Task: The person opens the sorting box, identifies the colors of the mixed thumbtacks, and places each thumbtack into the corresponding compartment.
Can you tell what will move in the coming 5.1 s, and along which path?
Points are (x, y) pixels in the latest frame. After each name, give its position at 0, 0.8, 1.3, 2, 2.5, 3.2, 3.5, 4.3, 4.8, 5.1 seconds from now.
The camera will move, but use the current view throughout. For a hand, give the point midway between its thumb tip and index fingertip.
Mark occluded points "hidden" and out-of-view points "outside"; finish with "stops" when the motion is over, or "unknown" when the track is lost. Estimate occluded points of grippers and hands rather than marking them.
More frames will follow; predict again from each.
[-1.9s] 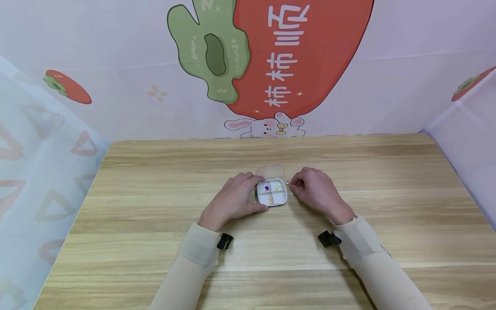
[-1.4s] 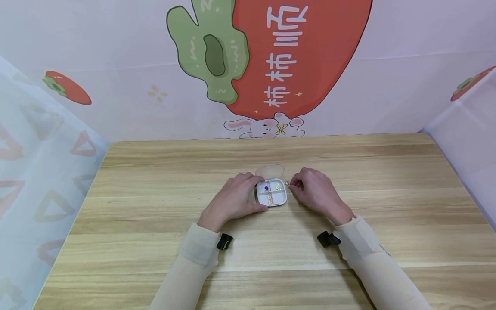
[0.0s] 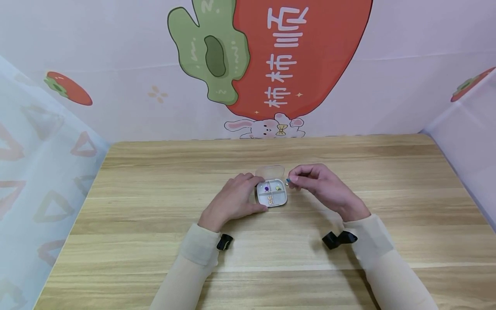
blue thumbtack: (288, 180) (291, 179) (289, 181) (283, 186) (279, 192) hidden hidden (280, 196) stops
right hand: (287, 181) (289, 180) (288, 182) (280, 190) (277, 194) (277, 195) (277, 195) (279, 192) (288, 184) (286, 183)

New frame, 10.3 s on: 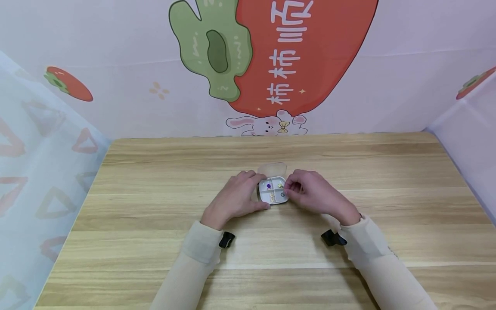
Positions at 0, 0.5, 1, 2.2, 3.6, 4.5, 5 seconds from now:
right hand: (282, 194) (282, 196) (280, 196) (292, 180) (285, 168) (281, 180) (280, 187)

